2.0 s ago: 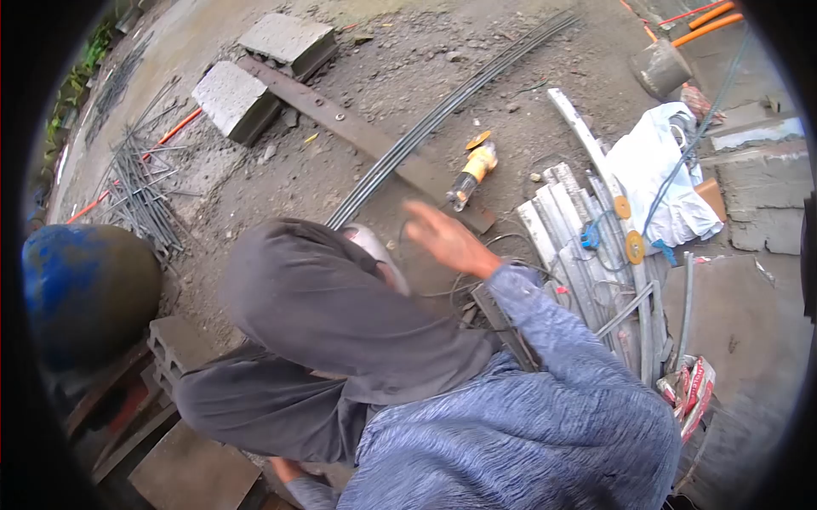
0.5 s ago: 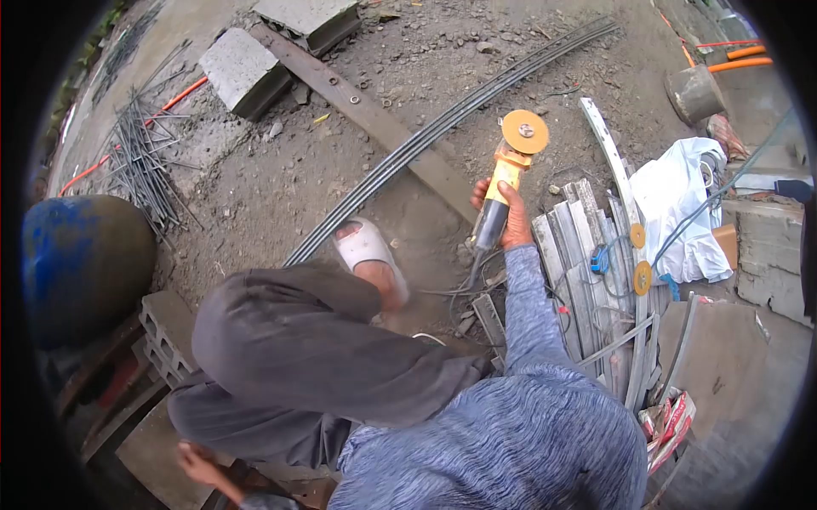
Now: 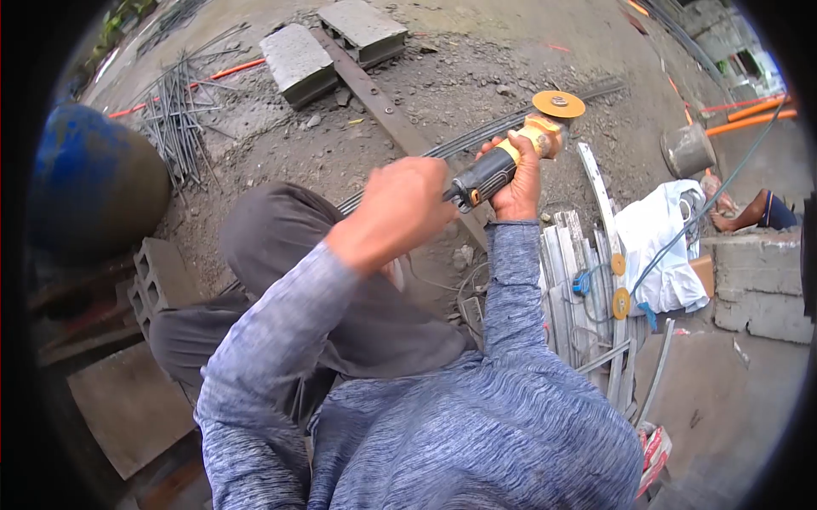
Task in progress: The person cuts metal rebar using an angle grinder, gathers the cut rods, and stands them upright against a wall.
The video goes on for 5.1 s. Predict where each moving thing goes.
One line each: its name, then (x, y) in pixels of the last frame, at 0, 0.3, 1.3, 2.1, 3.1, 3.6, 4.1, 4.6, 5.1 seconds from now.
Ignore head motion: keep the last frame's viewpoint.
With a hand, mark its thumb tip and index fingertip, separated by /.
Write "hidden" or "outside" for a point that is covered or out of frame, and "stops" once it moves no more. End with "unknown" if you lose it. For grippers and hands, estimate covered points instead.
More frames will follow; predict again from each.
yellow angle grinder: (513, 153) (521, 156) (510, 208) (457, 180) stops
left hand: (448, 212)/(435, 180) (462, 223)/(442, 203) (231, 126)/(229, 115) (344, 221)/(328, 216) (343, 221)/(327, 216) (343, 220)/(328, 216) (339, 225)/(328, 217) stops
right hand: (512, 134)/(506, 137) (520, 137)/(513, 139) (493, 214)/(498, 214) (446, 192)/(452, 186) stops

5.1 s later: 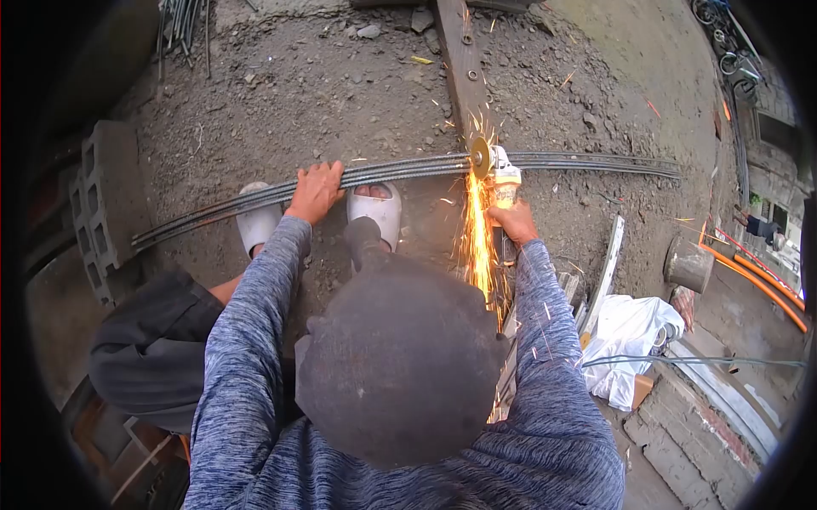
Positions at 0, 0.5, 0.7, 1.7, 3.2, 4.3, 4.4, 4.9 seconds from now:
yellow angle grinder: (503, 194) (503, 200) (504, 204) (501, 211) (503, 194) (502, 196) (502, 198) (501, 209)
right hand: (490, 210)/(494, 207) (491, 218)/(494, 212) (490, 222)/(494, 215) (489, 229)/(494, 222) (490, 209)/(493, 208) (490, 211)/(494, 211) (490, 214)/(493, 213) (488, 228)/(495, 223)

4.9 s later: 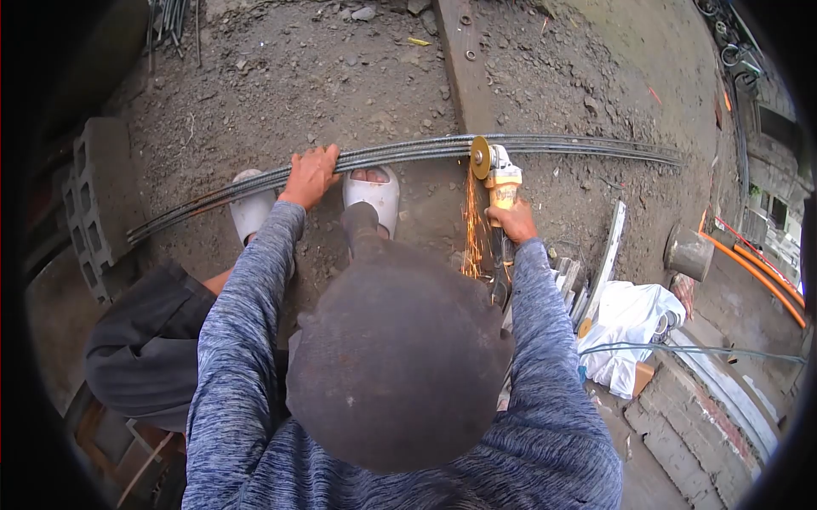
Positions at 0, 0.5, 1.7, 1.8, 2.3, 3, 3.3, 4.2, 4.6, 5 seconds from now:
right hand: (489, 212)/(496, 207) (489, 207)/(493, 205) (488, 197)/(493, 192) (489, 195)/(493, 192) (489, 209)/(496, 207) (488, 209)/(493, 207) (488, 202)/(493, 201) (489, 199)/(495, 197) (488, 213)/(494, 211) (488, 207)/(493, 208)

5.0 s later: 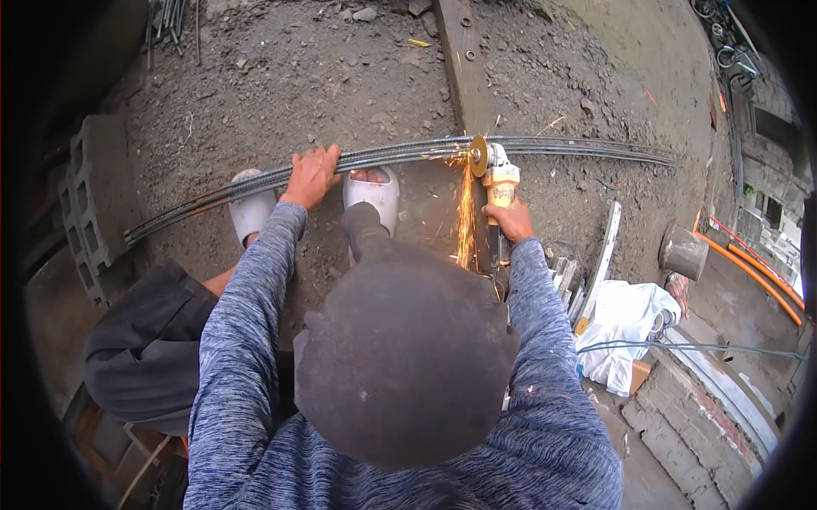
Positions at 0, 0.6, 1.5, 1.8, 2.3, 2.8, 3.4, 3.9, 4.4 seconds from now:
yellow angle grinder: (500, 193) (502, 175) (500, 195) (501, 185) (503, 177) (502, 181) (500, 198) (502, 174) (503, 175)
right hand: (487, 207)/(492, 208) (487, 189)/(491, 190) (488, 209)/(493, 208) (487, 201)/(493, 201) (488, 193)/(494, 193) (488, 198)/(492, 200) (487, 214)/(492, 213) (486, 191)/(492, 192) (487, 191)/(492, 191)

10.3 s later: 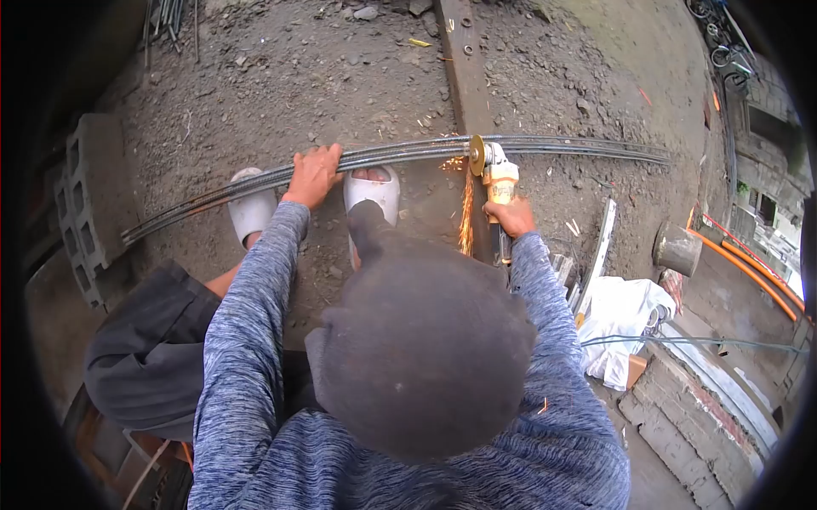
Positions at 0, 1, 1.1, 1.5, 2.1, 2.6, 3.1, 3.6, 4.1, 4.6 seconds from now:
yellow angle grinder: (500, 190) (606, 277) (612, 291) (614, 326) (570, 277) (547, 303) (567, 302) (554, 293) (555, 297) (559, 309)
left hand: (338, 175)/(335, 157) (606, 312)/(606, 286) (584, 352)/(588, 331) (559, 375)/(561, 360) (546, 377)/(575, 349) unknown
right hand: (487, 206)/(493, 205) (623, 271)/(605, 262) (629, 288)/(613, 280) (620, 311)/(606, 287) (577, 283)/(560, 263) (547, 301)/(541, 294) (562, 300)/(561, 296) (551, 292)/(550, 290) (555, 296)/(553, 297) (549, 295)/(556, 296)

